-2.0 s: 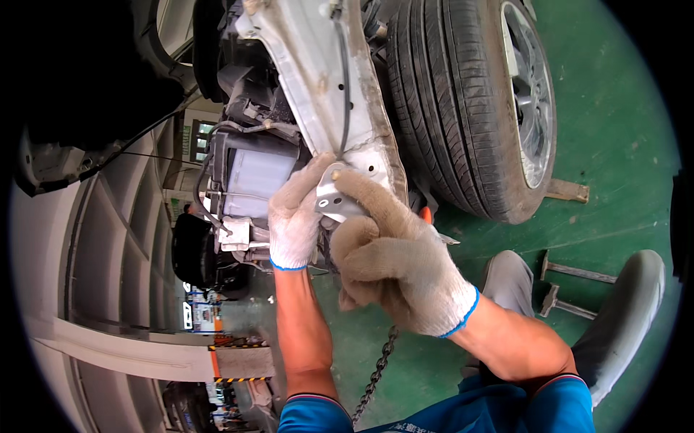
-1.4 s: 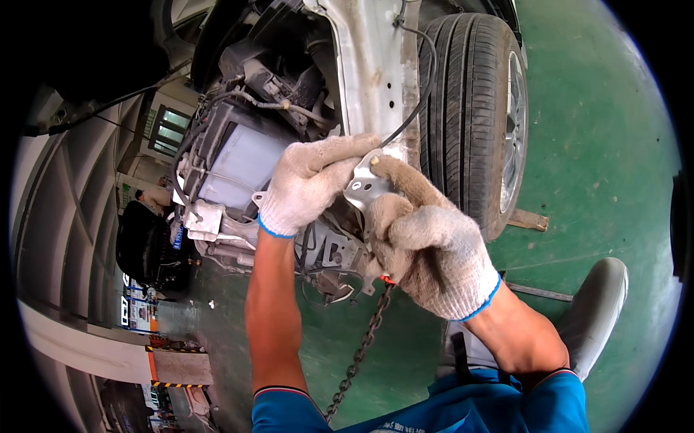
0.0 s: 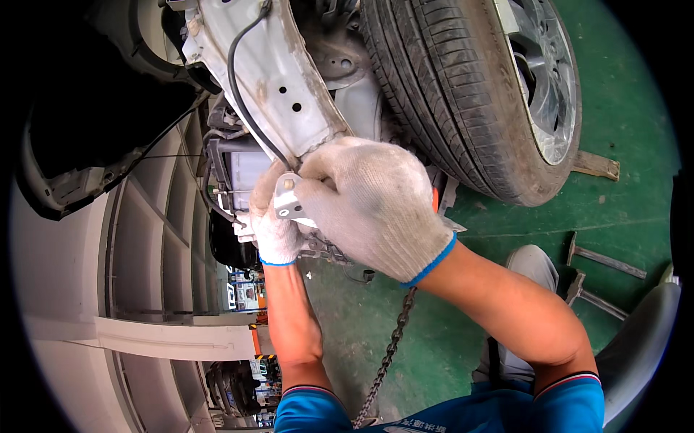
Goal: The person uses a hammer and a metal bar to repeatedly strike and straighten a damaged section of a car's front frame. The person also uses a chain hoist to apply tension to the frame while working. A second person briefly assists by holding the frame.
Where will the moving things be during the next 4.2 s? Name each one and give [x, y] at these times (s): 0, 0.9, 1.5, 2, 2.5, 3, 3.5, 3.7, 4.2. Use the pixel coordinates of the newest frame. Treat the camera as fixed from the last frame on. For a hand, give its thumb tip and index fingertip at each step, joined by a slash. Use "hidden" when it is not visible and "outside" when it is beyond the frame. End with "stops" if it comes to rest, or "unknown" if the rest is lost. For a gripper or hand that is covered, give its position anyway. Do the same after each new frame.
thin black cable: [243, 110] [332, 73] [280, 37] [299, 42] [305, 41] [258, 81] stops
left hand: [281, 189]/[280, 157] [303, 186]/[318, 156] [265, 153]/[270, 140] [291, 130]/[289, 121] [299, 135]/[302, 128] [292, 190]/[302, 161] [297, 183]/[300, 168] [295, 187]/[294, 168] [583, 282]/[571, 288]
right hand: [316, 182]/[323, 181] [309, 177]/[326, 180] [334, 176]/[335, 160] [349, 176]/[346, 155] [362, 171]/[354, 144] [371, 180]/[356, 135] [560, 96]/[554, 79] [615, 176]/[616, 163] [602, 264]/[601, 255]

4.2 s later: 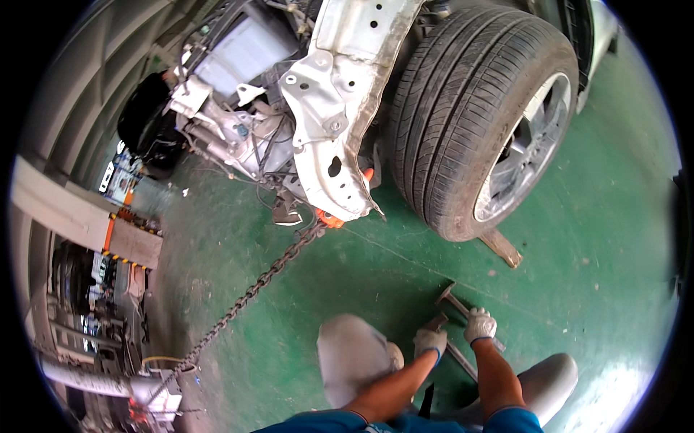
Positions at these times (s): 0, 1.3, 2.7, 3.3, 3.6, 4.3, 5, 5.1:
heavy block-head sledge hammer: [447, 345] [390, 348] [251, 217] [257, 220] [253, 210] [244, 219] [232, 232] [236, 231]
slim cross-peen body hammer: [468, 315] [478, 354] [441, 184] [443, 210] [443, 184] [480, 176] [452, 171] [497, 163]
left hand: [450, 326]/[435, 326] [419, 344]/[413, 343] [285, 214]/[281, 224] [284, 225]/[282, 230] [283, 216]/[279, 219] [270, 222]/[266, 228] [254, 228]/[253, 232] [257, 228]/[256, 236]
right hand: [470, 324]/[473, 317] [459, 358]/[462, 364] [405, 177]/[407, 223] [405, 232]/[422, 259] [409, 208]/[425, 236] [429, 195]/[449, 217] [504, 213]/[521, 226] [448, 210]/[464, 227]

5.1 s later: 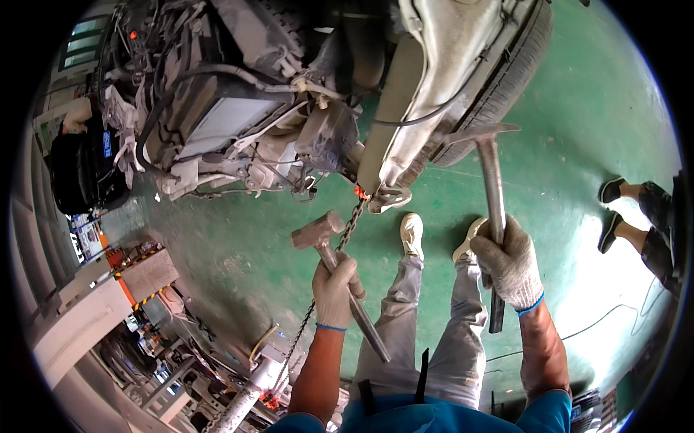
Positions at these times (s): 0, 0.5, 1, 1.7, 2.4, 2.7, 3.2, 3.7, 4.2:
heavy block-head sledge hammer: [334, 270] [355, 268] [346, 284] [333, 285] [326, 277] [302, 231] [293, 211] [292, 220] [291, 218]
slim cross-peen body hammer: [496, 208] [493, 275] [394, 252] [410, 291] [436, 287] [463, 279] [433, 257] [554, 275] [440, 259]
left hand: [351, 263]/[347, 263] [370, 261]/[366, 265] [359, 279]/[356, 280] [344, 280]/[343, 281] [343, 272]/[339, 269] [327, 234]/[318, 228] [317, 218]/[306, 213] [317, 222]/[304, 221] [314, 226]/[299, 223]
right hand: [476, 249]/[481, 250] [476, 285]/[480, 272] [381, 265]/[396, 266] [392, 296]/[404, 292] [424, 306]/[430, 303] [446, 296]/[449, 296] [422, 276]/[426, 273] [516, 262]/[516, 260] [437, 289]/[447, 287]

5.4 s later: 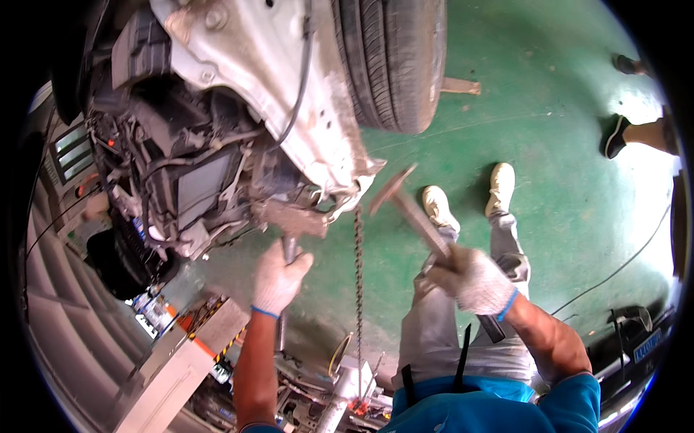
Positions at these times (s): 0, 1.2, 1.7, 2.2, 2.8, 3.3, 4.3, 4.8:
heavy block-head sledge hammer: [288, 258] [317, 236] [349, 269] [297, 273] [350, 243] [347, 258] [350, 265] [348, 263]
slim cross-peen body hammer: [434, 240] [493, 227] [500, 234] [530, 233] [529, 221] [451, 174] [461, 217] [468, 155]
left hand: [308, 254]/[298, 256] [326, 242]/[311, 244] [350, 272]/[339, 267] [310, 260]/[309, 257] [361, 239]/[353, 246] [364, 245]/[358, 250] stops
right hand: [436, 266]/[438, 257] [487, 252]/[494, 254] [489, 255]/[495, 257] [519, 247]/[524, 254] [521, 236]/[527, 243] [455, 211]/[460, 211] [471, 254]/[469, 241] [483, 189]/[486, 177]

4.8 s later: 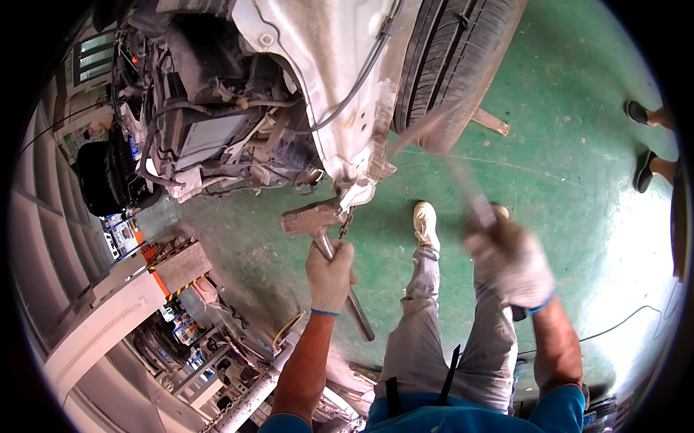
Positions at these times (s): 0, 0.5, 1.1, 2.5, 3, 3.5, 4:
heavy block-head sledge hammer: [327, 254] [337, 259] [315, 246] [325, 257] [331, 258] [332, 260] [335, 262]
slim cross-peen body hammer: [477, 200] [467, 206] [446, 223] [588, 206] [427, 224] stops
left hand: [348, 246]/[341, 249] [356, 250]/[349, 255] [334, 243]/[325, 247] [345, 249]/[336, 251] [351, 249]/[343, 251] [354, 250]/[347, 252] [359, 250]/[351, 254]
right hand: [479, 236]/[485, 226] [452, 249]/[463, 245] [445, 264]/[454, 259] [561, 188]/[552, 183] [434, 270]/[449, 263] [441, 261]/[455, 251] [472, 243]/[478, 231]

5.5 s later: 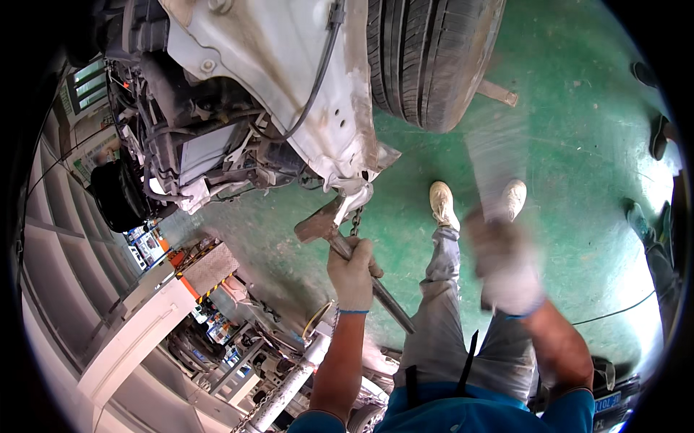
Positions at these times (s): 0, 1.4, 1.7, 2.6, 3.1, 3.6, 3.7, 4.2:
heavy block-head sledge hammer: [348, 254] [327, 266] [327, 266] [305, 271] [304, 266] [300, 272] [301, 272] [308, 270]
slim cross-peen body hammer: [497, 211] [471, 212] [417, 228] [405, 229] [410, 220] [398, 229] [402, 228] [425, 237]
left hand: [364, 243]/[357, 244] [342, 255]/[340, 255] [344, 259]/[345, 258] [321, 266]/[324, 264] [325, 268]/[315, 261] [322, 270]/[303, 267] [324, 270]/[304, 265] [331, 269]/[317, 261]
right hand: [498, 221]/[499, 214] [459, 246]/[461, 245] [412, 257]/[417, 261] [403, 260]/[412, 257] [409, 258]/[417, 255] [401, 264]/[408, 262] [404, 264]/[410, 263] [418, 264]/[423, 263]

